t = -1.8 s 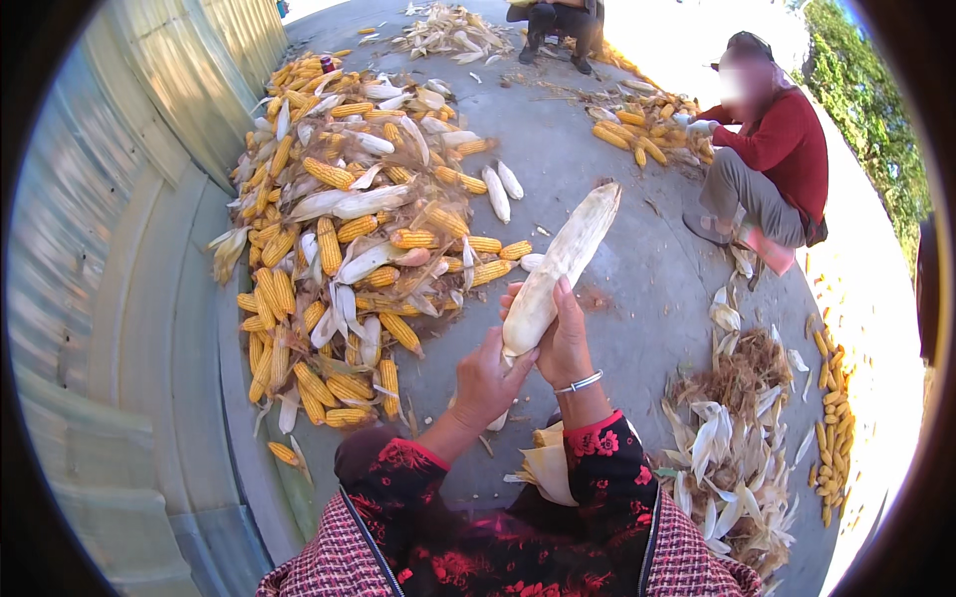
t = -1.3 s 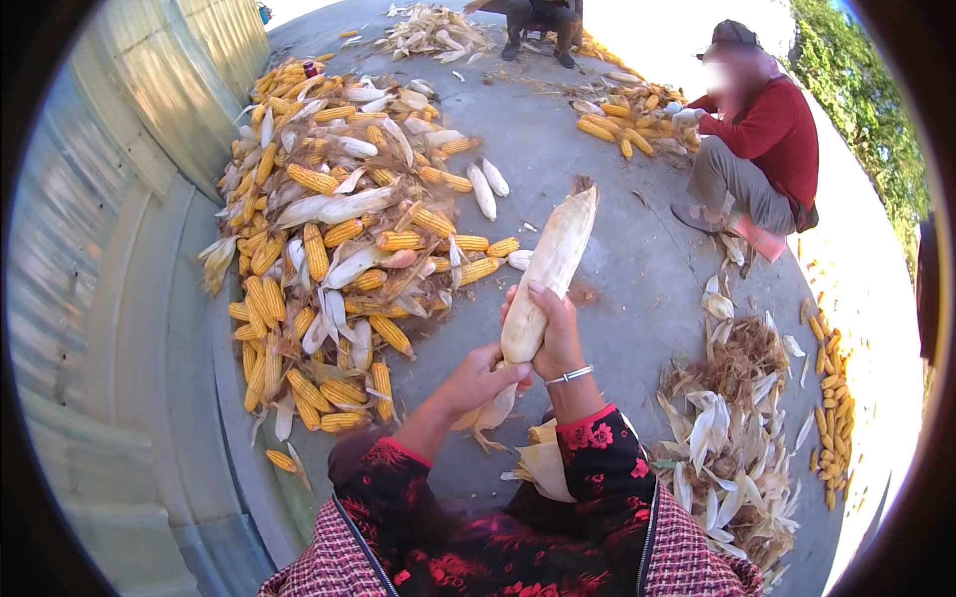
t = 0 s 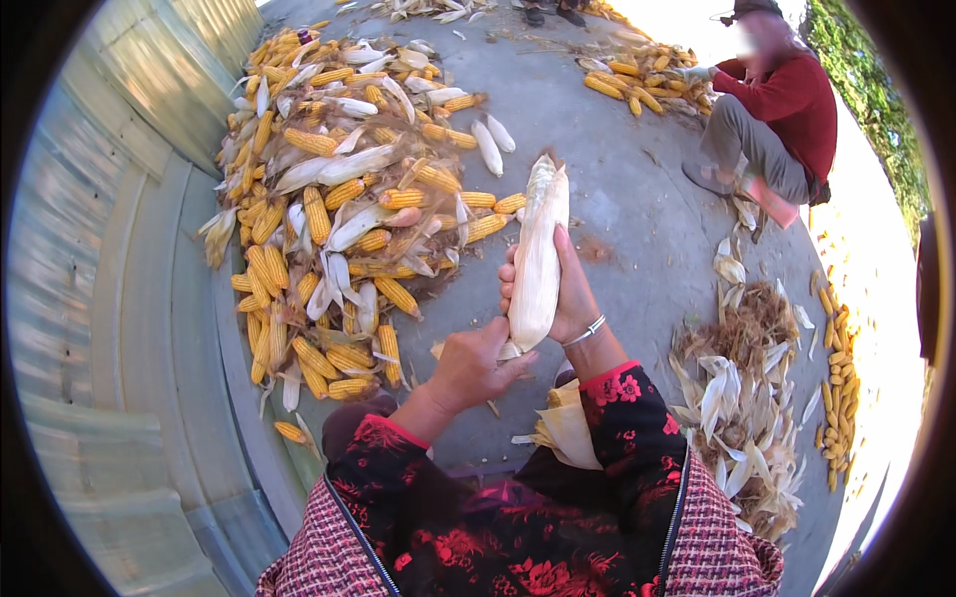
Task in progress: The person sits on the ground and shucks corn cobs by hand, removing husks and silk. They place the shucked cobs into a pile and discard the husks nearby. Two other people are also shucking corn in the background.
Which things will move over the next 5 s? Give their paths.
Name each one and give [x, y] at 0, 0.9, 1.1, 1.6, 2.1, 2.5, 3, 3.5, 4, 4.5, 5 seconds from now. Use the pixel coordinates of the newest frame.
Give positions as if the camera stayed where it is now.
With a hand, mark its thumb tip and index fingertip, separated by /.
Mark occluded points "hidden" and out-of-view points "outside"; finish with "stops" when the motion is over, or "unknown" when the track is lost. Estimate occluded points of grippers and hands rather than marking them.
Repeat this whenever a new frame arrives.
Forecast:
large ear of corn: [538, 257] [533, 240] [559, 270] [543, 275] [548, 270] [588, 272] [533, 287] [527, 296] [508, 275] [506, 271] [498, 276]
bunch of outer corn husks: hidden [489, 258] [450, 248] [494, 245] [464, 247] [347, 310] [816, 511] [783, 523] hidden hidden hidden
left hand: [531, 355]/[516, 329] [415, 280]/[428, 293] [376, 270]/[400, 282] [470, 270]/[474, 259] [496, 291]/[489, 278] [296, 282]/[291, 302] [725, 415]/[751, 392] [522, 295]/[516, 267] [504, 297]/[490, 268] [499, 307]/[482, 267] [488, 287]/[481, 264]
right hand: [568, 223]/[512, 253] [625, 214]/[591, 203] [625, 215]/[594, 214] [603, 215]/[571, 216] [600, 217]/[571, 219] [661, 226]/[627, 225] [557, 224]/[555, 217] [564, 222]/[534, 223] [554, 236]/[532, 230] [559, 235]/[545, 231] [509, 261]/[498, 255]

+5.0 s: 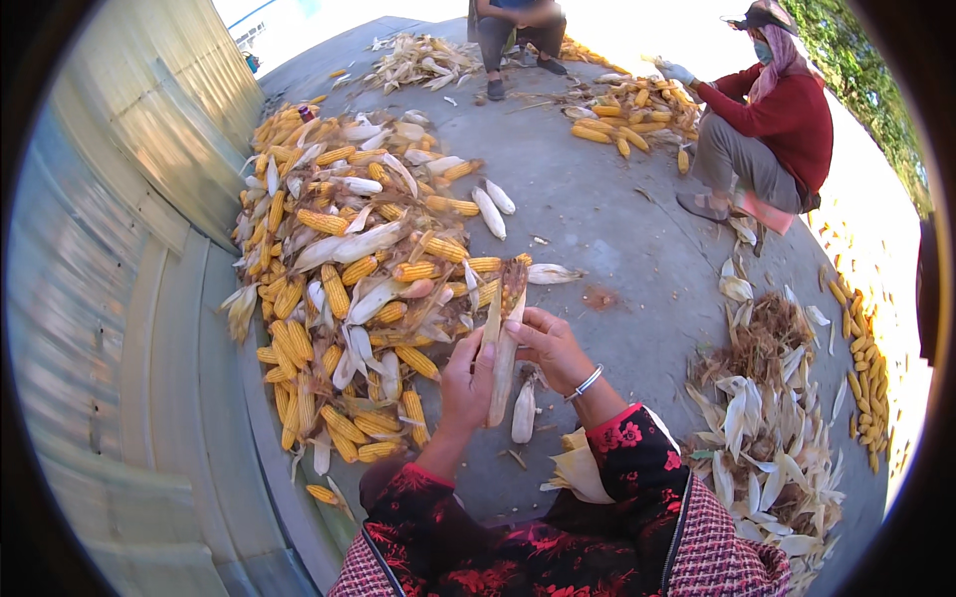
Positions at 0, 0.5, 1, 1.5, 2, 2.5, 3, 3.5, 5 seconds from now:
large ear of corn: [503, 337] [509, 345] [507, 346] [508, 343] [511, 336] [536, 319] [582, 289] [591, 294] [599, 304]
thin corn husk leaf: hidden hidden hidden [496, 356] [488, 353] [445, 339] [436, 337] [502, 409] [473, 391]
left hand: [495, 349]/[487, 328] [499, 353]/[487, 349] [486, 350]/[482, 352] [482, 337]/[482, 334] [464, 339]/[472, 329] [410, 328]/[427, 313] [353, 339]/[363, 335] [393, 331]/[396, 327] [451, 339]/[452, 332]
right hand: [511, 323]/[502, 318] [503, 336]/[509, 327] [512, 327]/[511, 326] [518, 319]/[502, 322] [522, 317]/[505, 310] [546, 292]/[539, 285] [638, 262]/[610, 250] [638, 269]/[613, 245] [643, 257]/[618, 259]

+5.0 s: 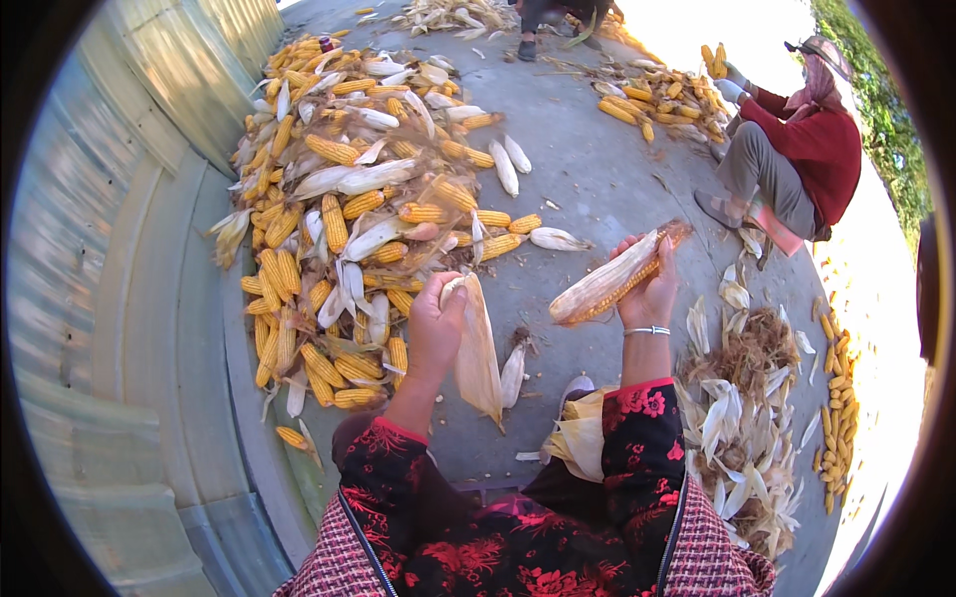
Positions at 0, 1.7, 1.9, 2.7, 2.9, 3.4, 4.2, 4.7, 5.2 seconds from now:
large ear of corn: [617, 278] [557, 316] [573, 312] [541, 316] [542, 321] [544, 316] [599, 278] [621, 281] [591, 293]
thin corn husk leaf: [476, 346] [505, 293] [523, 305] [497, 274] [498, 275] [510, 259] [591, 201] [628, 198] [568, 220]
thin corn husk leaf: hidden hidden hidden hidden hidden [525, 349] [451, 281] [492, 271] [503, 393]
left hand: [461, 287]/[463, 280] [446, 293]/[430, 249] [463, 317]/[458, 309] [519, 305]/[521, 302] [519, 307]/[521, 306] [511, 306]/[516, 305] [392, 285]/[401, 266] [388, 283]/[392, 272] [540, 351]/[526, 327]
right hand: [670, 240]/[644, 237] [525, 309]/[526, 294] [559, 298]/[547, 295] [530, 285]/[512, 288] [522, 299]/[510, 287] [530, 287]/[521, 271] [666, 249]/[647, 235] [684, 253]/[670, 242] [635, 238]/[617, 234]

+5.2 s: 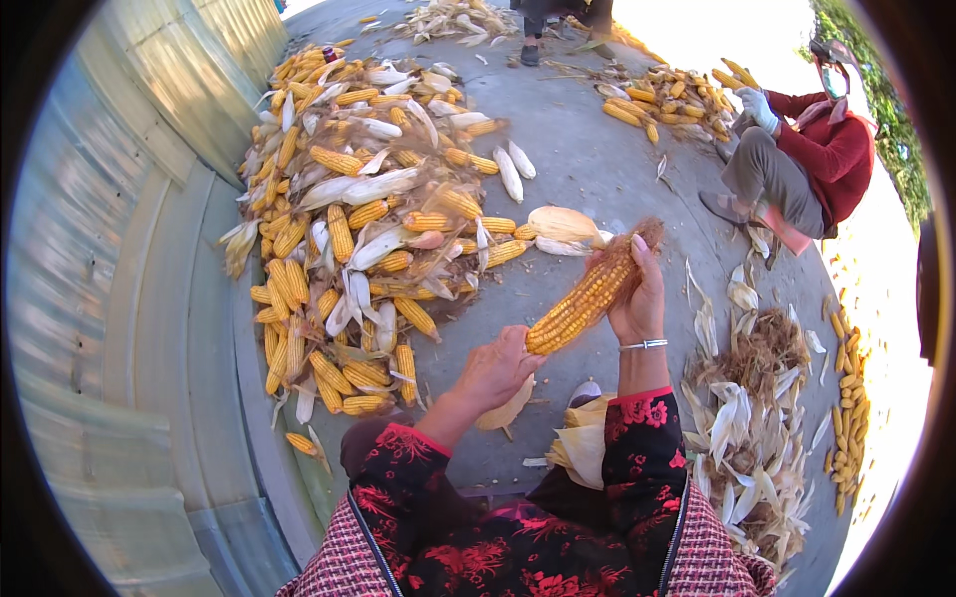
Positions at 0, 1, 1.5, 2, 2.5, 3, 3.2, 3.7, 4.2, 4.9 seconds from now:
large ear of corn: [590, 298] [651, 263] [584, 239] [508, 297] [500, 305] [538, 288] [560, 277] [605, 269] [563, 291] [519, 305]
thin corn husk leaf: [565, 227] [617, 235] [514, 265] [511, 276] [509, 287] [506, 297] [503, 285] [526, 251] [514, 297] [401, 247]
left hand: [541, 357]/[528, 334] [510, 356]/[505, 366] [651, 306]/[611, 239] [482, 251]/[476, 219] [433, 247]/[459, 232] [441, 251]/[455, 259] [422, 246]/[438, 258] [324, 256]/[347, 261] [487, 292]/[486, 277] [376, 246]/[378, 254]
right hand: [632, 243]/[614, 239] [648, 243]/[645, 245] [587, 266]/[578, 253] [496, 337]/[503, 303] [507, 321]/[506, 308] [545, 285]/[521, 289] [572, 268]/[543, 275] [635, 249]/[595, 251] [592, 271]/[543, 287] [509, 311]/[494, 304]

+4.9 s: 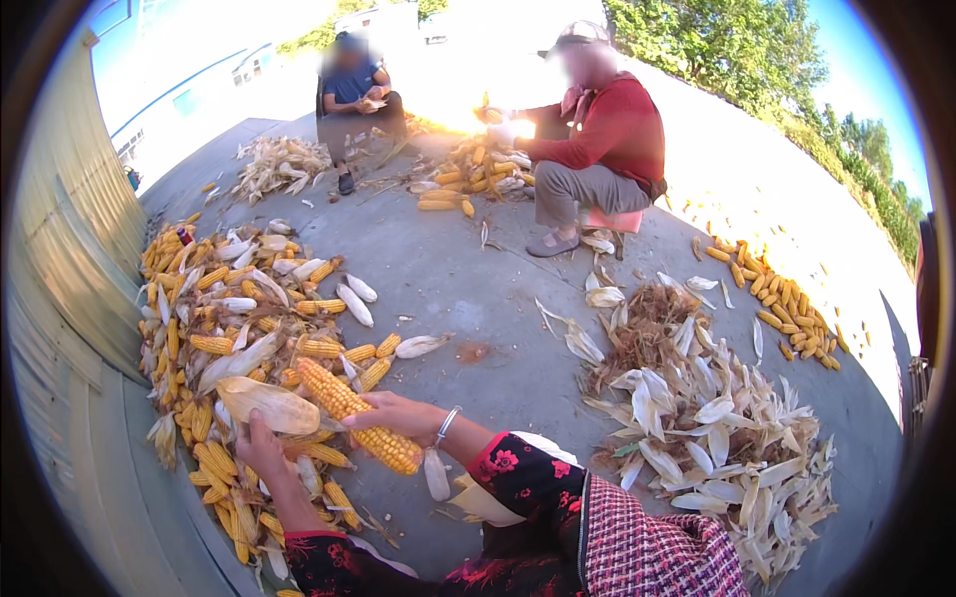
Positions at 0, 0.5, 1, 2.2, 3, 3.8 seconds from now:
large ear of corn: [356, 415] [700, 161] hidden hidden hidden hidden
thin corn husk leaf: [269, 404] [295, 400] [348, 416] [496, 481] [476, 485] [484, 481]
left hand: [251, 410]/[255, 416] [279, 401]/[281, 411] [319, 416]/[328, 428] [393, 496]/[398, 496] [541, 486]/[544, 474] [514, 488]/[519, 469]
right hand: [345, 422]/[343, 422] [706, 241]/[627, 192] [535, 378]/[505, 357] [551, 454]/[542, 447] [546, 460]/[538, 457] [539, 451]/[534, 457]

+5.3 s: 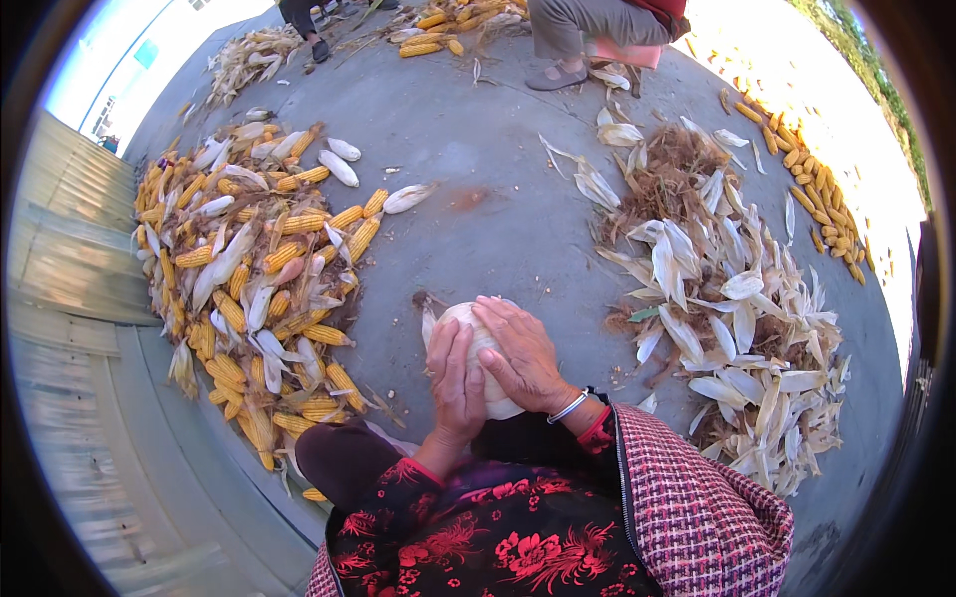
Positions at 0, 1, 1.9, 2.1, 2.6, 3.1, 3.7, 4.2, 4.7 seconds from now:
small unhusked ear of corn: [429, 322] [429, 322] [429, 322] [432, 333] [442, 337] [352, 281] [320, 333] [310, 329] [319, 324]
stack of pale husk leaves: [481, 358] [513, 352] [452, 370] stops
left hand: [476, 363]/[465, 328] [519, 350]/[473, 308] [505, 358]/[486, 328] [459, 351]/[433, 347] [461, 355]/[446, 352] [379, 303]/[375, 280] [298, 326]/[306, 319] [297, 328]/[304, 323] [306, 327]/[310, 321]
right hand: [483, 350]/[482, 303] [538, 293]/[543, 267] [375, 220]/[376, 214] [360, 235]/[367, 224] [360, 252]/[366, 229] [341, 272]/[352, 252] [315, 355]/[325, 336] [321, 359]/[329, 327] [330, 353]/[334, 321]

